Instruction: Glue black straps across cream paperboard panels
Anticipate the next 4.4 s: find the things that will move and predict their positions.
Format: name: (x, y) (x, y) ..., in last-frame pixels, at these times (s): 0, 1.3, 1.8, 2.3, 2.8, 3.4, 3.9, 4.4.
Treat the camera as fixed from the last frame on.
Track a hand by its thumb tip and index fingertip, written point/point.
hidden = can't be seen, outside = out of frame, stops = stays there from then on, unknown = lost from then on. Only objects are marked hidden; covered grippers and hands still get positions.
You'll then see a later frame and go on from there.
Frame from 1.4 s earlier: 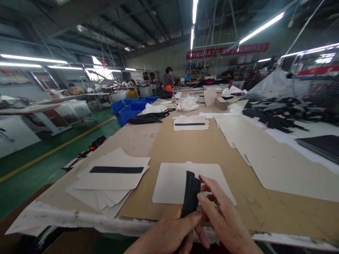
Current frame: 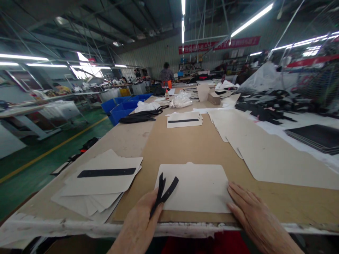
bundle of black straps: (159, 199) (163, 206) (155, 183) (161, 184) (162, 184) (165, 186) (166, 180) (166, 180)
black strap: hidden (199, 207) (193, 188) (196, 184) (196, 184) (198, 188) stops
left hand: (159, 202)/(161, 188) (165, 221)/(166, 223) (167, 190)/(162, 193) (166, 185)/(165, 181) (166, 184)/(165, 181) (163, 191)/(164, 192) (165, 186)/(164, 185) (165, 185)/(165, 184)
right hand: (229, 206)/(226, 190) (229, 188)/(229, 188) (227, 183)/(228, 183) (228, 183)/(228, 181) (228, 185)/(228, 182) (227, 188)/(229, 189) stops

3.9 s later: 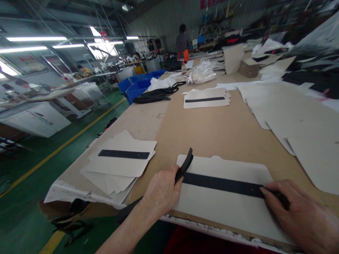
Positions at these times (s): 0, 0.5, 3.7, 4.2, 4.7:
bundle of black straps: (182, 169) (182, 170) (304, 170) (271, 221) (175, 217)
cream paperboard panel: (320, 162) (320, 162) outside (318, 200) (230, 190)
black strap: (222, 184) (222, 184) (202, 102) stops
left hand: (181, 177)/(180, 175) (181, 177)/(180, 174) (295, 177)/(313, 169) (256, 235)/(269, 200) (191, 240)/(201, 246)
right hand: (264, 191)/(267, 192) (264, 191)/(267, 192) outside outside (261, 228)/(248, 215)

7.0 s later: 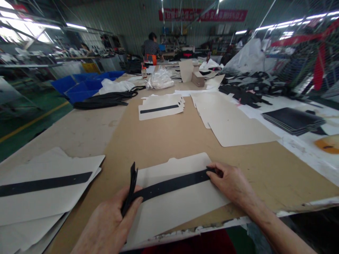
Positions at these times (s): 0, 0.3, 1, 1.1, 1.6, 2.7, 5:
bundle of black straps: (130, 192) (131, 192) (139, 192) (139, 191) (139, 187) (137, 220) (224, 136)
cream paperboard panel: (175, 193) (175, 193) (175, 193) (175, 193) (175, 193) (176, 193) (157, 118)
cream paperboard panel: (243, 131) (243, 131) (243, 131) (243, 131) (243, 131) (243, 131) (231, 129)
black strap: (174, 184) (174, 184) (179, 186) (179, 185) (180, 186) (177, 185) (157, 115)
left hand: (140, 196)/(141, 188) (140, 194)/(141, 187) (137, 202)/(140, 197) (138, 201)/(141, 196) (138, 200)/(139, 194) (130, 217)/(154, 195) (214, 141)/(217, 136)
right hand: (210, 172)/(207, 169) (210, 172)/(207, 169) (209, 176)/(211, 176) (210, 176)/(211, 176) (211, 175)/(212, 177) (223, 186)/(202, 177) (261, 132)/(261, 136)

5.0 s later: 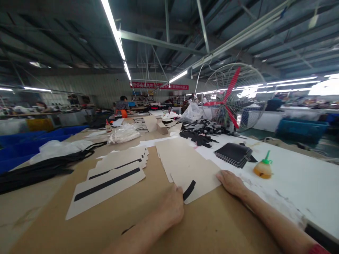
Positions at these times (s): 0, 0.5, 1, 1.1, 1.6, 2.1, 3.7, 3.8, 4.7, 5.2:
bundle of black straps: (188, 192) (180, 227) outside outside outside outside hidden hidden outside outside
cream paperboard panel: (195, 178) (184, 232) outside stops
right hand: (218, 175)/(221, 178) (227, 253)/(225, 229) outside outside outside outside/(216, 251) (205, 233)/(203, 227) (205, 233)/(204, 226) (205, 237)/(206, 232) (206, 237)/(206, 233)

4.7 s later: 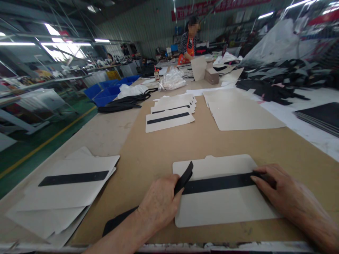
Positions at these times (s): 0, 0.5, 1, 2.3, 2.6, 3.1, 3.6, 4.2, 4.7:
bundle of black straps: (183, 179) (180, 177) (161, 201) (119, 178) (113, 125) (162, 115) (225, 123) (216, 158) (199, 178)
cream paperboard panel: (220, 189) (220, 189) (221, 190) (189, 161) (162, 116) (165, 123) stops
cream paperboard panel: (244, 114) (244, 114) (244, 114) (244, 114) (244, 114) (244, 114) (239, 115) (244, 148) (228, 173)
black strap: (218, 183) (219, 182) (221, 181) (190, 155) (161, 112) (166, 120) stops
left hand: (181, 187)/(180, 188) (180, 185)/(180, 184) (175, 196)/(191, 186) (136, 179)/(159, 165) (129, 124)/(144, 117) (165, 119)/(161, 121) (220, 127)/(219, 125) (214, 164)/(212, 161) (195, 189)/(195, 181)
right hand: (254, 177)/(254, 174) (255, 177)/(254, 175) (256, 178)/(249, 176) (236, 158)/(218, 154) (189, 113)/(179, 110) (220, 110)/(220, 104) (263, 122)/(262, 124) (283, 168)/(278, 157) (277, 191)/(264, 179)

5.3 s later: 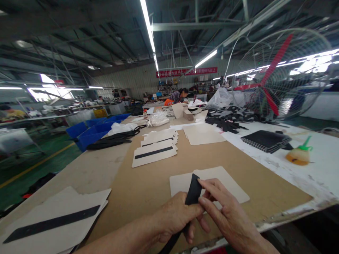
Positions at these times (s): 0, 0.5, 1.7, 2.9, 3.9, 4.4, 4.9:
bundle of black straps: (191, 199) (181, 199) (173, 181) (172, 183) (174, 182) (159, 208) (156, 168)
cream paperboard panel: (209, 187) (209, 187) (209, 187) (209, 187) (209, 187) (202, 187) (197, 183)
black strap: hidden (207, 202) (200, 186) (202, 188) (203, 187) (204, 189) (198, 188)
left hand: (212, 204)/(213, 212) (195, 218)/(196, 216) (179, 189)/(180, 191) (177, 191)/(177, 189) (176, 192)/(177, 187) (183, 203)/(185, 196) (148, 177)/(151, 177)
right hand: (202, 198)/(196, 183) (225, 193)/(230, 201) (227, 178)/(227, 176) (227, 179)/(227, 181) (227, 179)/(226, 182) unknown

